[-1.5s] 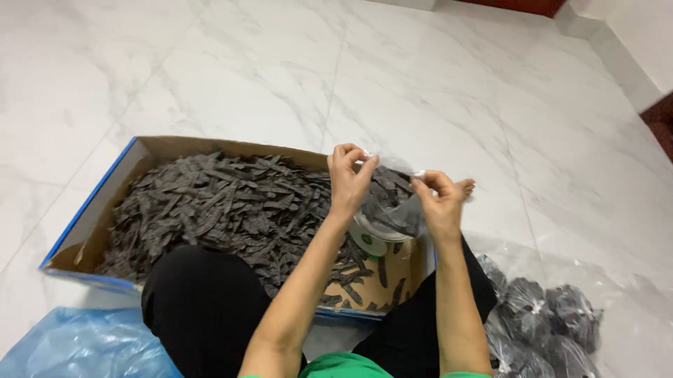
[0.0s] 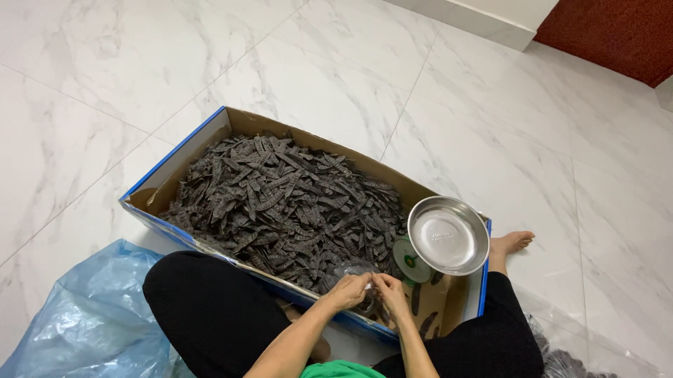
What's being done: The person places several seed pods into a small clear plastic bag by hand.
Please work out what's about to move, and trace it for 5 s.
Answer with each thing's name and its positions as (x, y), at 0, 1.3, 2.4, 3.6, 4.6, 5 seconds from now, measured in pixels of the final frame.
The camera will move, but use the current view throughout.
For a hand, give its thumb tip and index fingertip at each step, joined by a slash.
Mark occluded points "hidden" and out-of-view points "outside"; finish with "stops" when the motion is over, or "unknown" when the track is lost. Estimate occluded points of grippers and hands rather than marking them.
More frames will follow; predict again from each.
left hand: (364, 284)/(368, 279) (367, 285)/(365, 286) (366, 293)/(369, 294) (369, 290)/(368, 285) (364, 289)/(365, 287) (367, 298)/(363, 293)
right hand: (375, 277)/(370, 280) (371, 294)/(377, 269) (373, 281)/(369, 277) (364, 290)/(364, 288) (366, 292)/(367, 287) (370, 283)/(369, 289)

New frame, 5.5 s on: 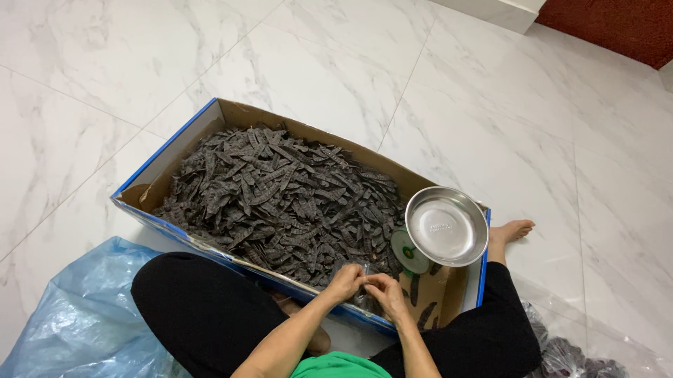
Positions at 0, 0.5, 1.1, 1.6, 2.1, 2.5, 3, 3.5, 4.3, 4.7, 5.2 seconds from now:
filled clear plastic bag of seed pods: (366, 289) (371, 284) (368, 285) (370, 281) (370, 277) (372, 277) (377, 267) (422, 268) outside hidden hidden
left hand: (365, 278)/(360, 277) (371, 283)/(368, 280) (370, 278)/(365, 280) (372, 275)/(366, 275) (368, 288)/(369, 283) (365, 282)/(368, 280) (369, 288)/(367, 285) (318, 220)/(317, 225) (270, 222)/(269, 224) (116, 272)/(118, 275) (191, 346)/(188, 349)
right hand: (367, 286)/(365, 281) (373, 275)/(372, 280) (370, 280)/(366, 282) (374, 278)/(375, 275) (381, 275)/(384, 272) (376, 274)/(378, 275) (371, 279)/(375, 277) (428, 287)/(435, 281) outside unknown

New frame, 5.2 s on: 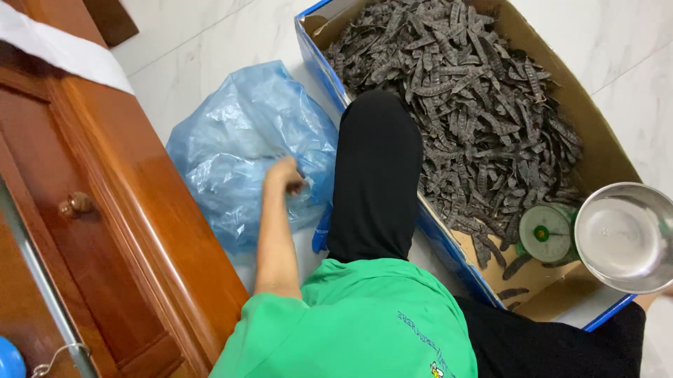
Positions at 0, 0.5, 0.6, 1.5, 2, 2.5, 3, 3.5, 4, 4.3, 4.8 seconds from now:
small clear plastic bag with handles: hidden hidden hidden (525, 214) (517, 234) (514, 247) (531, 235) (504, 233) (464, 209) (480, 221) (465, 221)
left hand: (302, 177)/(298, 178) (292, 165)/(285, 164) (297, 143)/(292, 146) (515, 197)/(517, 200) (480, 230)/(540, 207) (491, 231)/(484, 225) (499, 233)/(450, 250) (483, 224)/(456, 233) (469, 163)/(478, 180) (476, 212)/(491, 203) (454, 207)/(458, 191)

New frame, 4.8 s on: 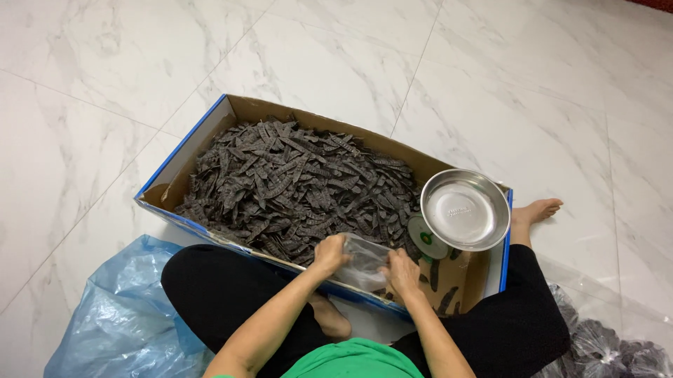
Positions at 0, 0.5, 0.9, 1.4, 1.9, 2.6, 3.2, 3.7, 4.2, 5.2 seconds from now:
small clear plastic bag with handles: (364, 262) (365, 262) (361, 264) (321, 218) (328, 210) (333, 211) (338, 219) (332, 228) (330, 228) (336, 225)
handful of dark seed pods: hidden hidden hidden hidden hidden (379, 238) (395, 228) (328, 225) hidden hidden
left hand: (349, 258)/(344, 243) (350, 256)/(355, 246) (328, 255)/(331, 249) (291, 219)/(291, 207) (303, 220)/(304, 204) (307, 222)/(307, 204) (315, 230)/(316, 212) (313, 243)/(310, 218) (311, 237)/(307, 216) (315, 232)/(309, 212)
right hand: (383, 271)/(390, 261) (385, 268)/(385, 265) (381, 274)/(386, 261) (395, 258)/(396, 251) (362, 261)/(372, 239) (355, 258)/(373, 242) (383, 237)/(388, 233) (329, 234)/(330, 222) (352, 226)/(353, 216) (344, 287)/(346, 271)

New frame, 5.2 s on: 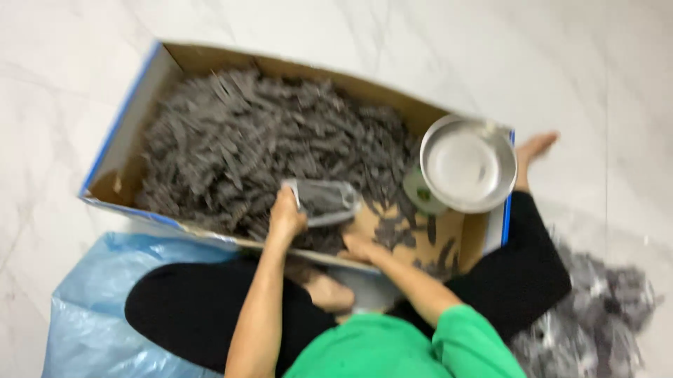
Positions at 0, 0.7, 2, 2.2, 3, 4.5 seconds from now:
handful of dark seed pods: hidden (364, 256) (370, 191) (339, 189) hidden hidden
right hand: (341, 260)/(340, 242) (368, 262)/(369, 251) (369, 207)/(371, 193) (332, 200)/(334, 188) (354, 213)/(354, 207) (394, 229)/(395, 223)

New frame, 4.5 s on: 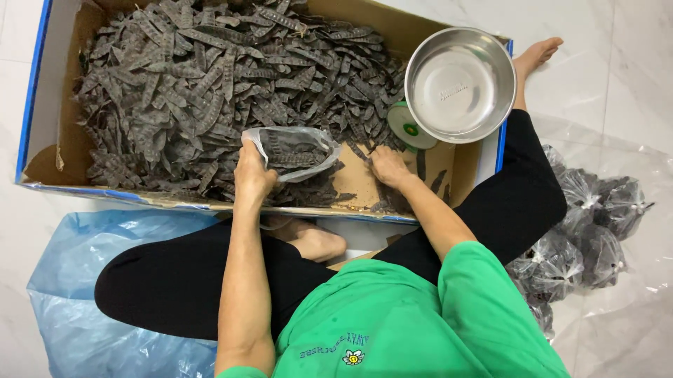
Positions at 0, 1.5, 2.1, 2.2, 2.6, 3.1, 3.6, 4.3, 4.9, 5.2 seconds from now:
small clear plastic bag with handles: (294, 153) (295, 155) (290, 160) (290, 157) (293, 154) (289, 159) (296, 147) (318, 137) (325, 127) (317, 130)
handful of dark seed pods: (368, 152) (363, 141) (270, 155) (268, 148) (268, 155) hidden hidden hidden hidden hidden
left hand: (272, 172)/(250, 137) (272, 174)/(251, 134) (271, 180)/(243, 134) (267, 179)/(244, 136) (264, 173)/(242, 131) (251, 168)/(237, 133) (241, 138)/(249, 143) (288, 142)/(293, 133) (297, 131)/(300, 113) (297, 131)/(299, 113)
right hand: (376, 164)/(377, 158) (357, 147)/(362, 138) (279, 161)/(274, 156) (281, 158)/(274, 153) (273, 167)/(267, 145) (323, 143)/(329, 140) (359, 125)/(356, 125) (361, 199)/(370, 189) (414, 200)/(428, 167) (375, 204)/(383, 173)

